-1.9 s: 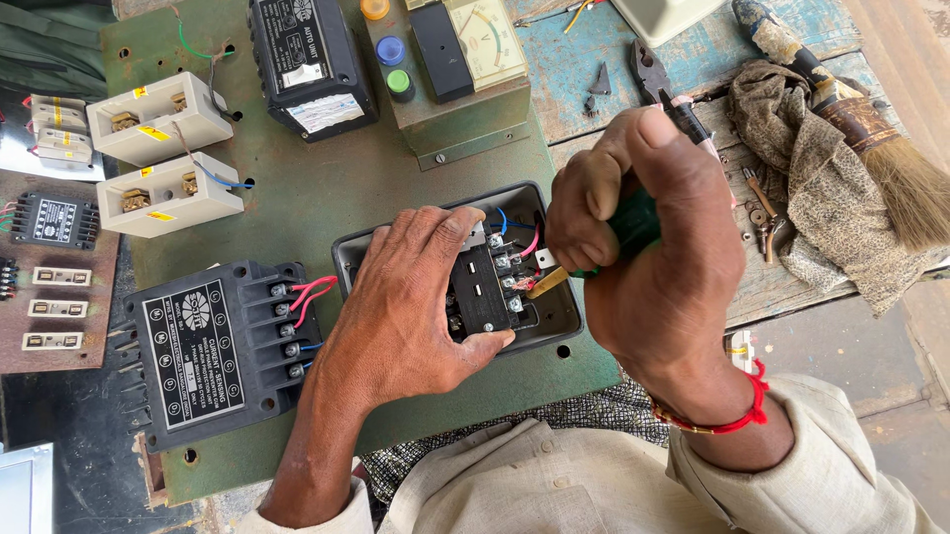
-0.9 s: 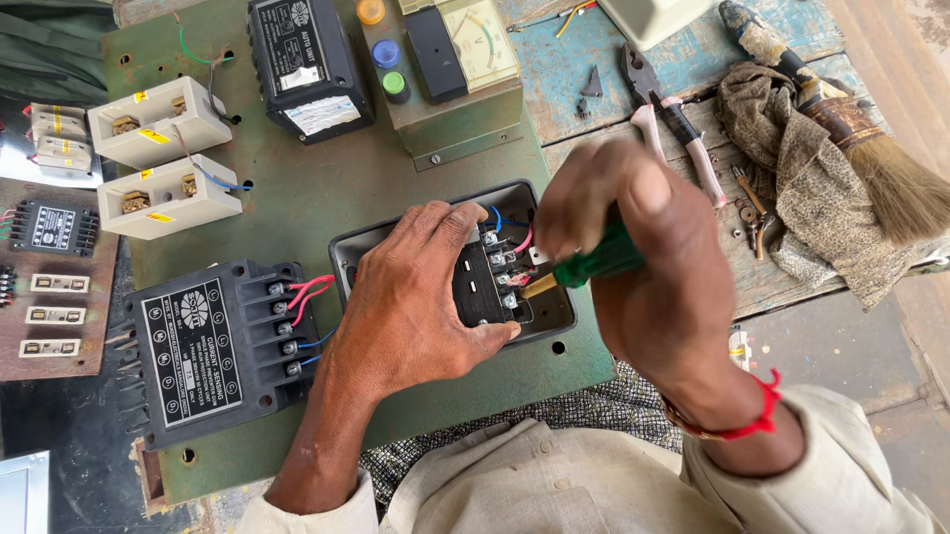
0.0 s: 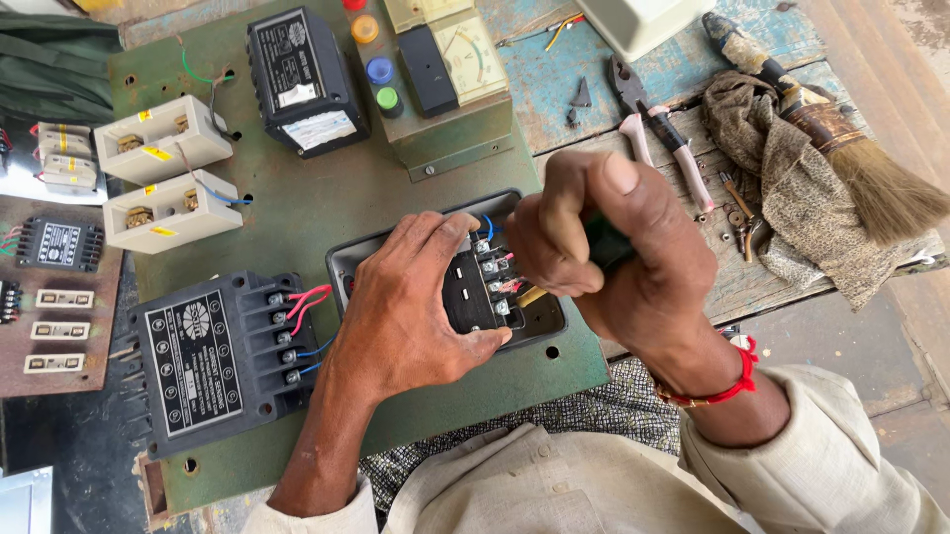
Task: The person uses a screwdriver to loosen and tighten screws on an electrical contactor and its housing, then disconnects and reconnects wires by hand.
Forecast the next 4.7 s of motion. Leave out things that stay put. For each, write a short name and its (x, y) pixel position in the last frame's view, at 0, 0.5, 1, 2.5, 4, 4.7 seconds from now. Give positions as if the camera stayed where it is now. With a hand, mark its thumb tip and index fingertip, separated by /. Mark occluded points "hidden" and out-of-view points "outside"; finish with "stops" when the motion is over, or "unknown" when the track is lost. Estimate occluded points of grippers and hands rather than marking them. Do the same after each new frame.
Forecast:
green-handled screwdriver: (597, 249) (671, 188) (650, 189) (370, 350) (367, 359) (358, 371)
left hand: (499, 339)/(471, 223) (503, 348)/(474, 226) (505, 359)/(478, 216) (447, 329)/(454, 300) (446, 324)/(439, 297) (445, 319)/(439, 299)
right hand: (626, 153)/(588, 260) (944, 62)/(798, 127) (832, 48)/(786, 107) (325, 290)/(385, 331) (323, 298)/(415, 349) (313, 322)/(374, 373)

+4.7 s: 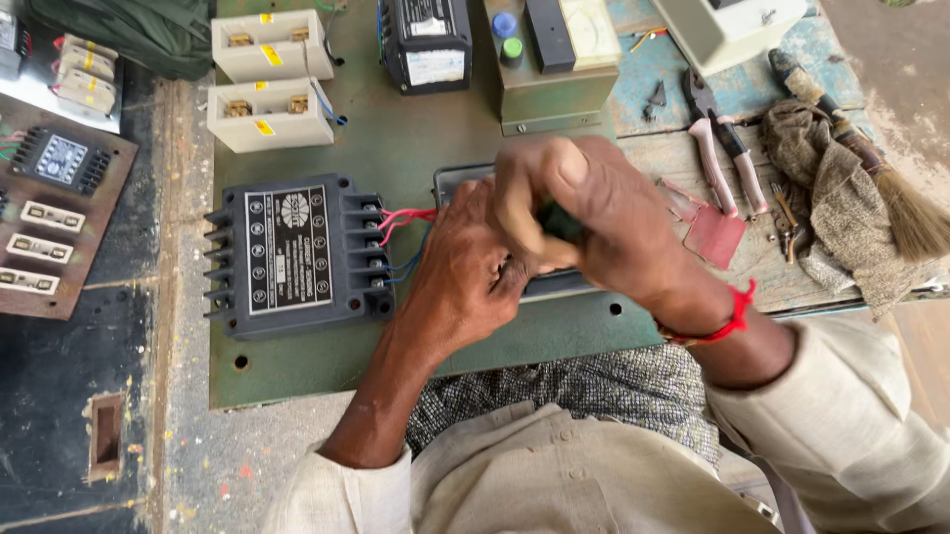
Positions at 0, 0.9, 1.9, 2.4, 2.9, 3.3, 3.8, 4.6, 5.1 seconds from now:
green-handled screwdriver: (558, 223) (552, 227) (568, 234) (707, 169) (699, 142) (732, 145) (664, 195) (674, 205) (674, 240)
small black overload relay with red button: hidden hidden hidden (504, 247) (497, 244) (496, 242) (476, 240) (501, 245) (497, 246)
left hand: (535, 255)/(539, 233) (558, 258)/(534, 243) (521, 266)/(533, 216) (527, 295)/(500, 175) (515, 290)/(504, 207) (509, 291)/(495, 207) (484, 288)/(478, 205) (514, 289)/(501, 202) (507, 294)/(494, 208)
right hand: (571, 150)/(543, 245) (582, 119)/(551, 224) (567, 154)/(534, 260) (916, 10)/(797, 129) (931, 9)/(825, 124) (766, 96)/(764, 116) (566, 274)/(537, 152) (623, 222)/(613, 179) (629, 258)/(619, 238)

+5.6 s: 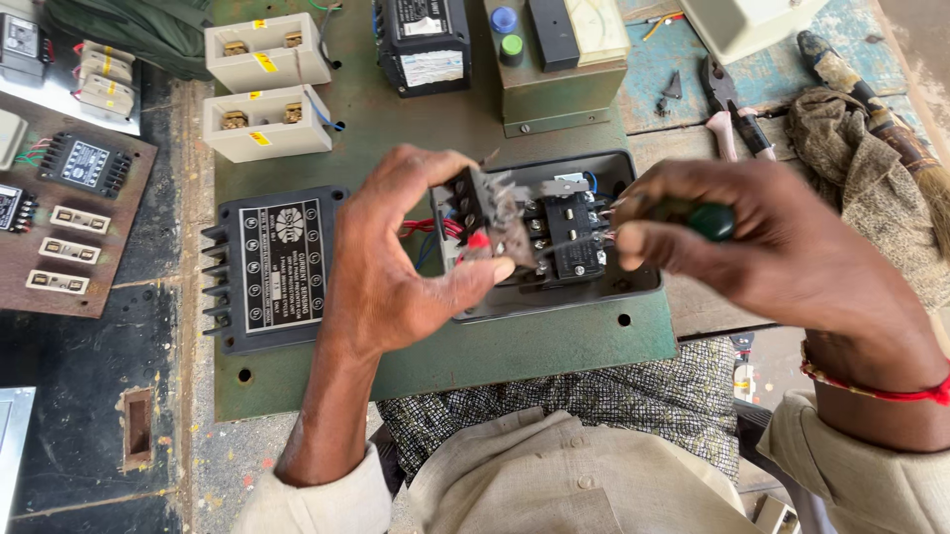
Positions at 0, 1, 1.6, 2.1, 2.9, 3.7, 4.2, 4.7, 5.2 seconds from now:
green-handled screwdriver: (686, 217) (879, 129) (745, 134) (813, 115) (663, 179) (648, 124) stops
small black overload relay with red button: (487, 217) (721, 26) (692, 26) (681, 32) stops
left hand: (506, 267)/(473, 179) (745, 36)/(716, 11) (685, 31)/(676, 4) outside (491, 232)/(493, 187) (543, 303)/(542, 165) (558, 311)/(536, 168) (565, 299)/(558, 169) (563, 296)/(552, 168)
right hand: (631, 244)/(625, 246) (802, 64)/(832, 7) (697, 90)/(733, 33) (772, 58)/(774, 11) (640, 141)/(638, 99) (592, 303)/(566, 166) (578, 294)/(573, 164) (598, 297)/(575, 166) (584, 299)/(571, 171)

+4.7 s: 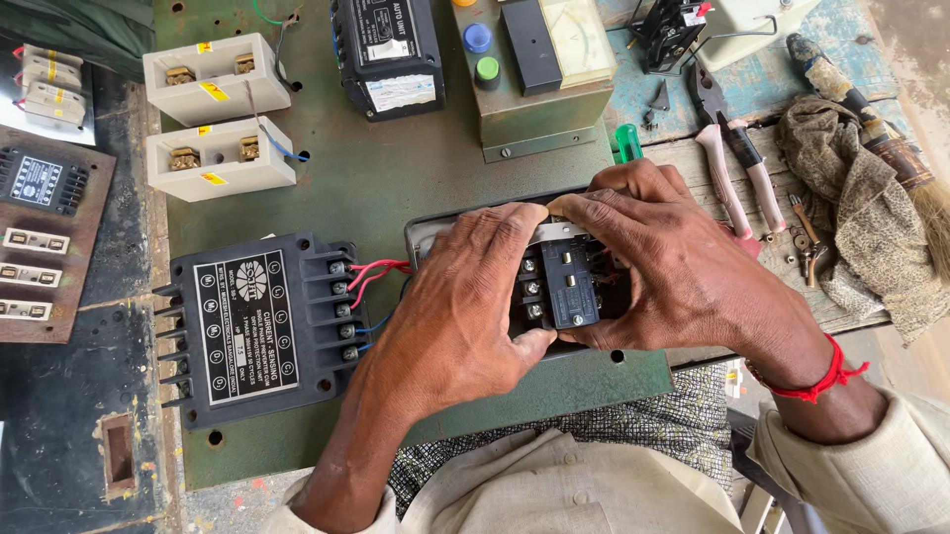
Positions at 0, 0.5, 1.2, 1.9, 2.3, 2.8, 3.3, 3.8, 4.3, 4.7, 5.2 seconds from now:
green-handled screwdriver: (631, 151) (631, 151) (651, 218) (877, 129) (797, 134) (698, 173) (701, 205) (714, 204) (783, 232) (740, 231) (818, 219)
black contactor: (564, 282) (554, 280) (534, 279) (524, 285) (521, 281) (523, 278) (523, 276) (520, 276) (522, 277) (520, 278) (516, 285)
left hand: (549, 342)/(536, 205) (547, 338)/(529, 204) (542, 335)/(552, 200) (523, 340)/(555, 210) (525, 335)/(554, 210) (527, 334)/(557, 204) (525, 333)/(555, 204) (527, 334)/(554, 204) (527, 331)/(553, 206) (523, 333)/(550, 211) (525, 347)/(541, 208)
right hand: (585, 335)/(556, 199) (570, 338)/(551, 203) (626, 193)/(655, 171) (872, 86)/(887, 65) (767, 129)/(765, 90) (669, 187)/(662, 139) (666, 228)/(647, 208) (636, 227)/(725, 87) (732, 257)/(747, 209) (696, 251)/(728, 200) (774, 171)/(833, 133)

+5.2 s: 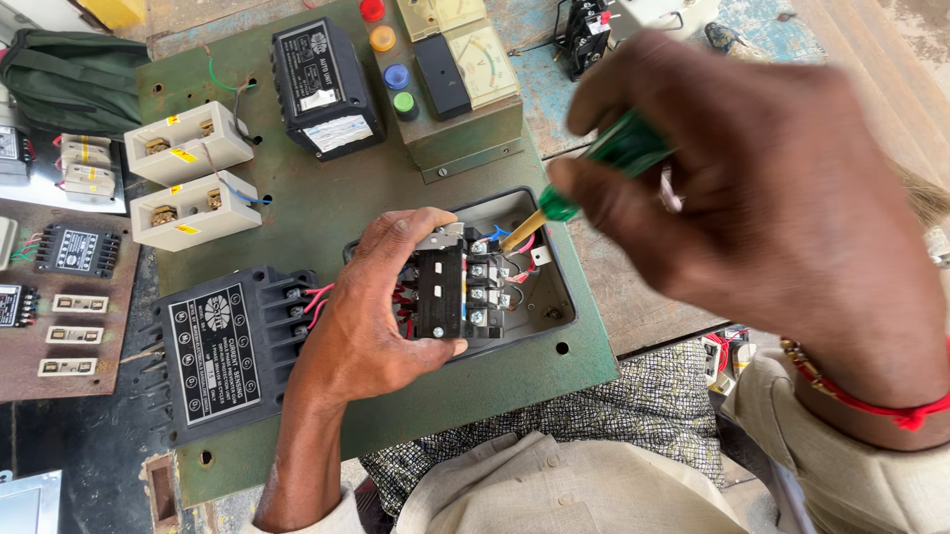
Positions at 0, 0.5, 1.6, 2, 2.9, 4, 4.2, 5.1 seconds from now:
green-handled screwdriver: (564, 199) (716, 116) (599, 241) hidden hidden hidden hidden hidden
black contactor: (451, 291) (440, 291) (435, 288) (505, 266) (598, 275) (548, 199) (549, 201) (532, 204)
left hand: (458, 345)/(448, 219) (451, 345)/(430, 224) (453, 353)/(410, 218) (519, 352)/(456, 175) (594, 371)/(574, 180) (570, 221)/(517, 108) (572, 216)/(518, 111) (591, 241)/(565, 162)
right hand: (557, 163)/(596, 125) (803, 76)/(822, 77) (587, 258)/(596, 242) (602, 233)/(561, 222) (691, 241)/(639, 243) (633, 202)/(613, 181) (630, 202)/(611, 177) (594, 207)/(586, 178)

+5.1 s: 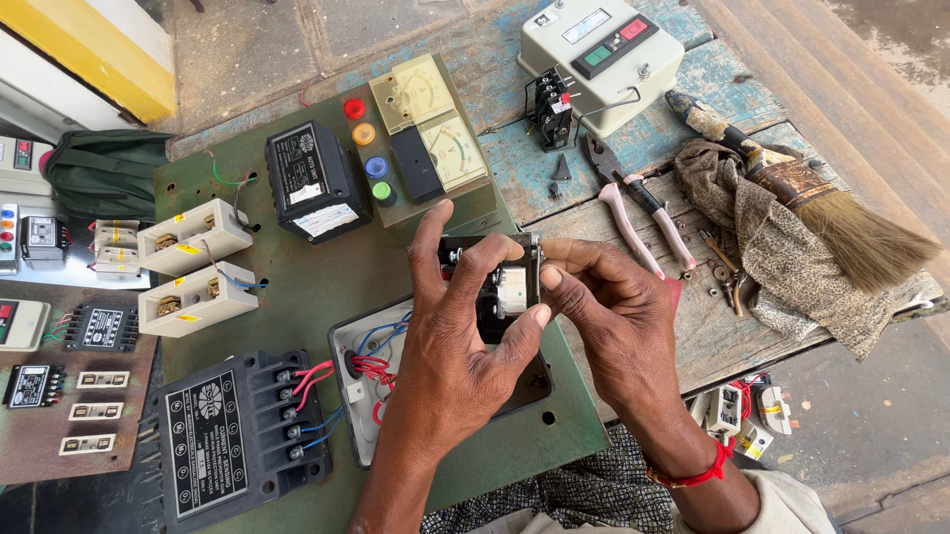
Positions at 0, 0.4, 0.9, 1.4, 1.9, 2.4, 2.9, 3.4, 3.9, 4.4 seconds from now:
left hand: (542, 315)/(510, 247) (520, 306)/(505, 251) (512, 313)/(506, 257) (514, 312)/(508, 258) (512, 313)/(506, 258) (518, 313)/(514, 260) stops
right hand: (550, 278)/(543, 250) (538, 279)/(534, 242) (534, 266)/(529, 245) (529, 255)/(551, 264) (534, 272)/(534, 246) (540, 264)/(549, 275) (553, 273)/(557, 271) (552, 279)/(555, 256) (554, 282)/(564, 265) (541, 268)/(561, 275)

